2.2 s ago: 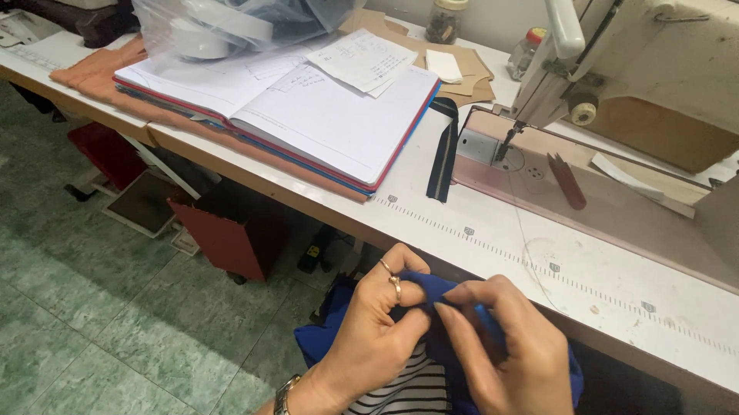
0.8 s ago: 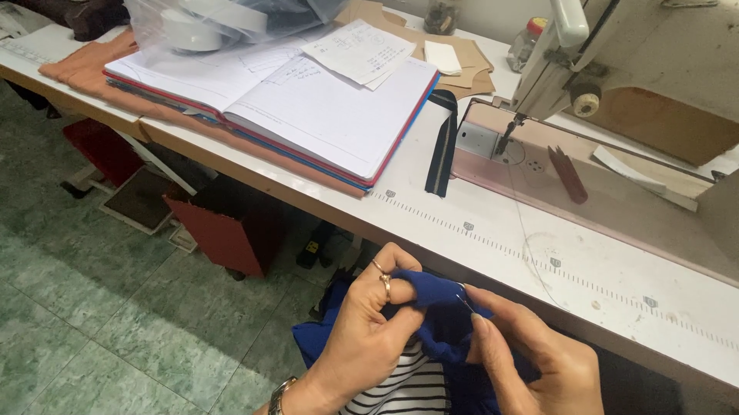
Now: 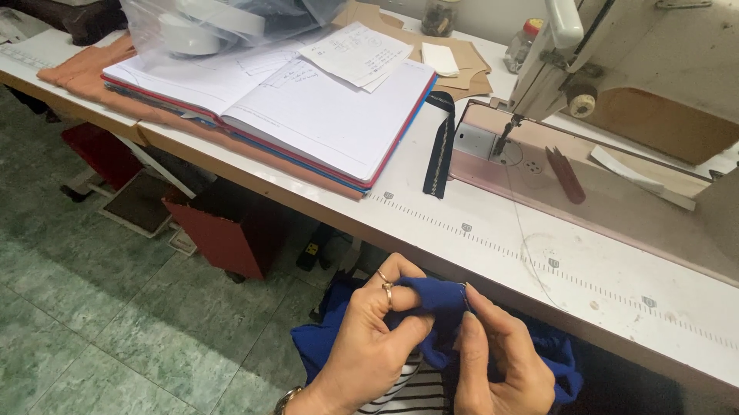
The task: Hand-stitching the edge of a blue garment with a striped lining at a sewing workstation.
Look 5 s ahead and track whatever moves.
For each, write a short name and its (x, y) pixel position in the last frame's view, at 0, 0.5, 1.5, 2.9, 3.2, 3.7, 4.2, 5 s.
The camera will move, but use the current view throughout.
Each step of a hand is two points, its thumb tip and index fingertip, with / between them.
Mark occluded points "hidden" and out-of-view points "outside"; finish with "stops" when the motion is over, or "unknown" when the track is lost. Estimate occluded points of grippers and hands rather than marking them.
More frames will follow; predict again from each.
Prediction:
blue-handled seam ripper: (469, 314) (464, 314) (475, 311) hidden (505, 308) (454, 325) (440, 324) (458, 312)
left hand: (435, 312)/(453, 318) (427, 308)/(444, 316) (436, 315)/(455, 320) (437, 328)/(445, 345) (435, 316)/(454, 308) (437, 312)/(458, 305) (428, 317)/(448, 330) (434, 307)/(423, 337)
right hand: (471, 317)/(469, 290) (465, 320)/(458, 293) (475, 321)/(467, 295) (508, 302)/(474, 297) (512, 307)/(473, 293) (457, 335)/(450, 304) (443, 332)/(442, 300) (464, 317)/(439, 293)

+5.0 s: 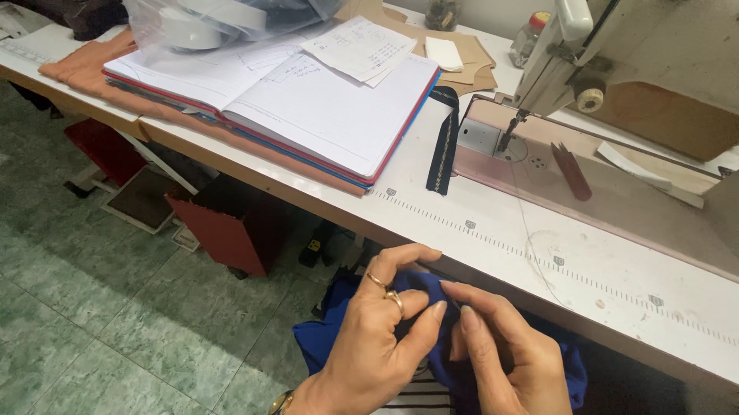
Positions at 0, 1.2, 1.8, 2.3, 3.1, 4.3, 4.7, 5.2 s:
blue-handled seam ripper: (462, 310) (451, 317) (448, 314) (448, 311) (450, 311) (504, 284) (464, 316) (454, 322)
left hand: (438, 304)/(426, 335) (434, 308)/(453, 303) (430, 307)/(438, 329) (435, 308)/(453, 306) (440, 309)/(454, 311) (443, 333)/(443, 347) (438, 313)/(450, 312) (436, 314)/(447, 317)
right hand: (467, 315)/(443, 290) (458, 327)/(448, 304) (454, 323)/(445, 300) (454, 321)/(447, 298) (456, 320)/(449, 297) (508, 288)/(474, 289) (468, 320)/(449, 303) (458, 330)/(448, 305)

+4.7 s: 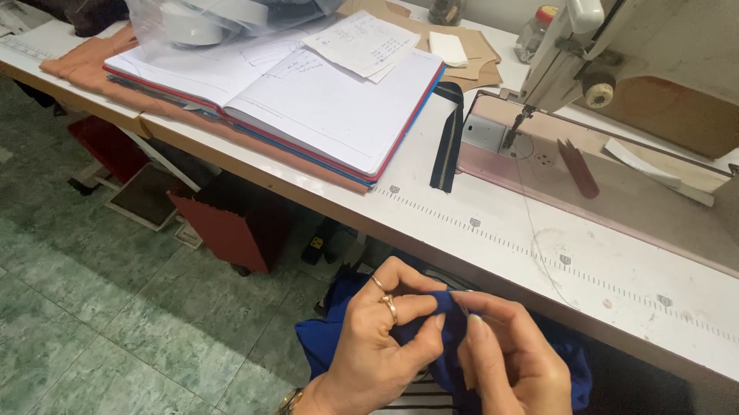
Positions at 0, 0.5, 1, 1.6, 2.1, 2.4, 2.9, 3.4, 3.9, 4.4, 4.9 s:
blue garment with striped lining: (448, 338) (447, 338) (448, 338) (449, 339) (448, 341) (450, 343) (454, 344) (455, 339) (470, 334) (470, 329) (457, 330)
blue-handled seam ripper: (469, 316) (458, 322) (459, 322) (460, 319) (457, 317) (459, 315) (463, 306) (528, 281) (530, 273) (533, 264) (486, 275)
left hand: (442, 313)/(455, 312) (441, 314)/(452, 317) (441, 314)/(454, 319) (439, 313)/(448, 323) (443, 315)/(455, 313) (448, 316)/(457, 317) (451, 321)/(461, 321) (444, 320)/(443, 319) (446, 300)/(423, 287) (452, 307)/(464, 308) (450, 316)/(450, 335)
right hand: (473, 320)/(454, 302) (463, 330)/(452, 304) (464, 329)/(455, 305) (464, 329)/(454, 305) (463, 325)/(453, 301) (465, 322)/(453, 301) (470, 310)/(450, 306) (534, 284)/(491, 292) (519, 318)/(519, 303) (515, 284)/(504, 269) (453, 283)/(454, 280)

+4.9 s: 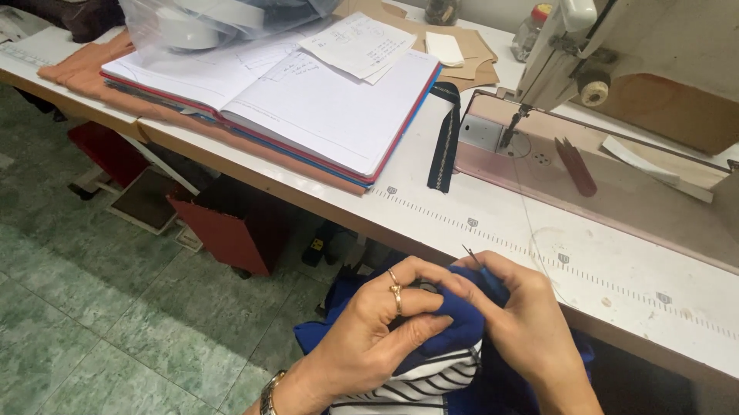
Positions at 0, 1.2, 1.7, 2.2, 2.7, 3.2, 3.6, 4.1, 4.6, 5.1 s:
blue garment with striped lining: (456, 329) (446, 330) (446, 331) (452, 328) (449, 332) (451, 326) (445, 332) (442, 334) (449, 321) (441, 324)
blue-handled seam ripper: (485, 273) (463, 323) (462, 319) (521, 304) (492, 322) (502, 332) (505, 336) (474, 315) (463, 317) (454, 318)
left hand: (449, 314)/(449, 334) (448, 306)/(445, 328) (447, 307)/(442, 330) (450, 308)/(439, 329) (445, 313)/(434, 338) (448, 308)/(455, 320) (446, 316)/(454, 314) (432, 311)/(440, 327) (444, 296)/(434, 314) (439, 302)/(443, 317)
right hand: (452, 281)/(453, 278) (465, 331)/(462, 289) (463, 329)/(459, 291) (525, 311)/(509, 290) (462, 312)/(469, 329) (443, 336)/(461, 277) (458, 319)/(458, 301) (458, 305)/(456, 307) (529, 302)/(487, 276) (459, 328)/(455, 289)

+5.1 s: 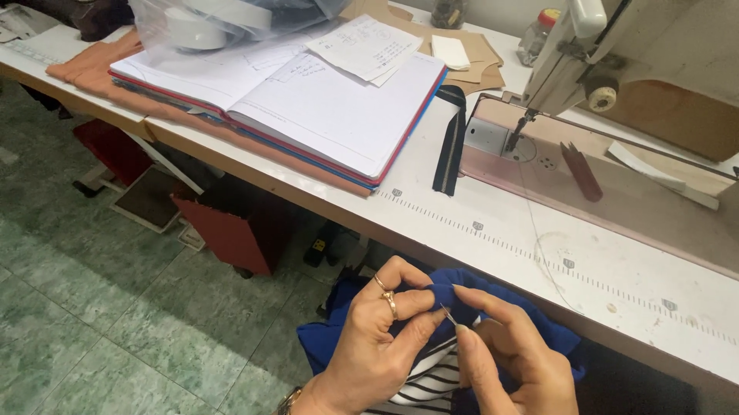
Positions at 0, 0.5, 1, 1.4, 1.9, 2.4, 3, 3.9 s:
blue-handled seam ripper: (456, 324) (478, 317) (462, 325) (459, 324) (459, 319) (461, 323) (484, 314) (459, 320)
right hand: (461, 335)/(457, 295) (483, 322)/(463, 301) (465, 332)/(459, 297) (464, 335)/(458, 300) (466, 325)/(455, 294) (467, 328)/(457, 294) (494, 315)/(467, 301) (468, 326)/(458, 298)

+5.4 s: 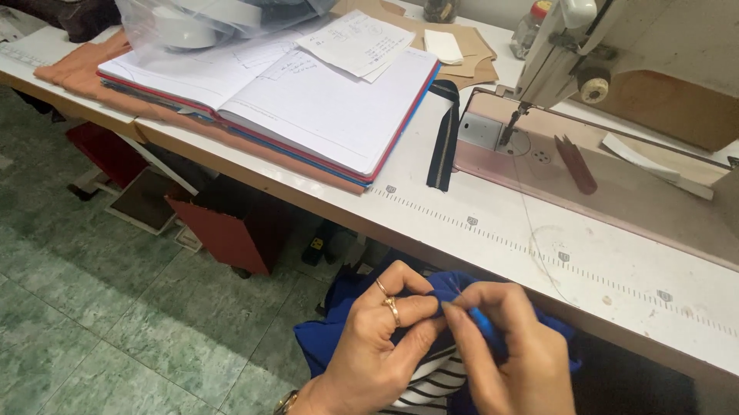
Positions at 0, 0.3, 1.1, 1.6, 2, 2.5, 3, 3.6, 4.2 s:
blue-handled seam ripper: (479, 319) (559, 299) (479, 318) (483, 318) (551, 310) (495, 312) (467, 325) (462, 325) (455, 324)
left hand: (439, 315)/(439, 335) (441, 313)/(443, 319) (441, 316)/(452, 319) (443, 317)/(455, 315) (436, 307)/(431, 318) (440, 315)/(442, 317) (433, 317)/(441, 333) (440, 312)/(444, 320) (440, 313)/(448, 318)
right hand: (454, 314)/(463, 310) (532, 286)/(539, 297) (456, 315)/(464, 318) (454, 311)/(462, 315) (518, 293)/(522, 297) (469, 305)/(476, 307) (447, 317)/(453, 315) (462, 336)/(454, 299) (455, 335)/(456, 297)

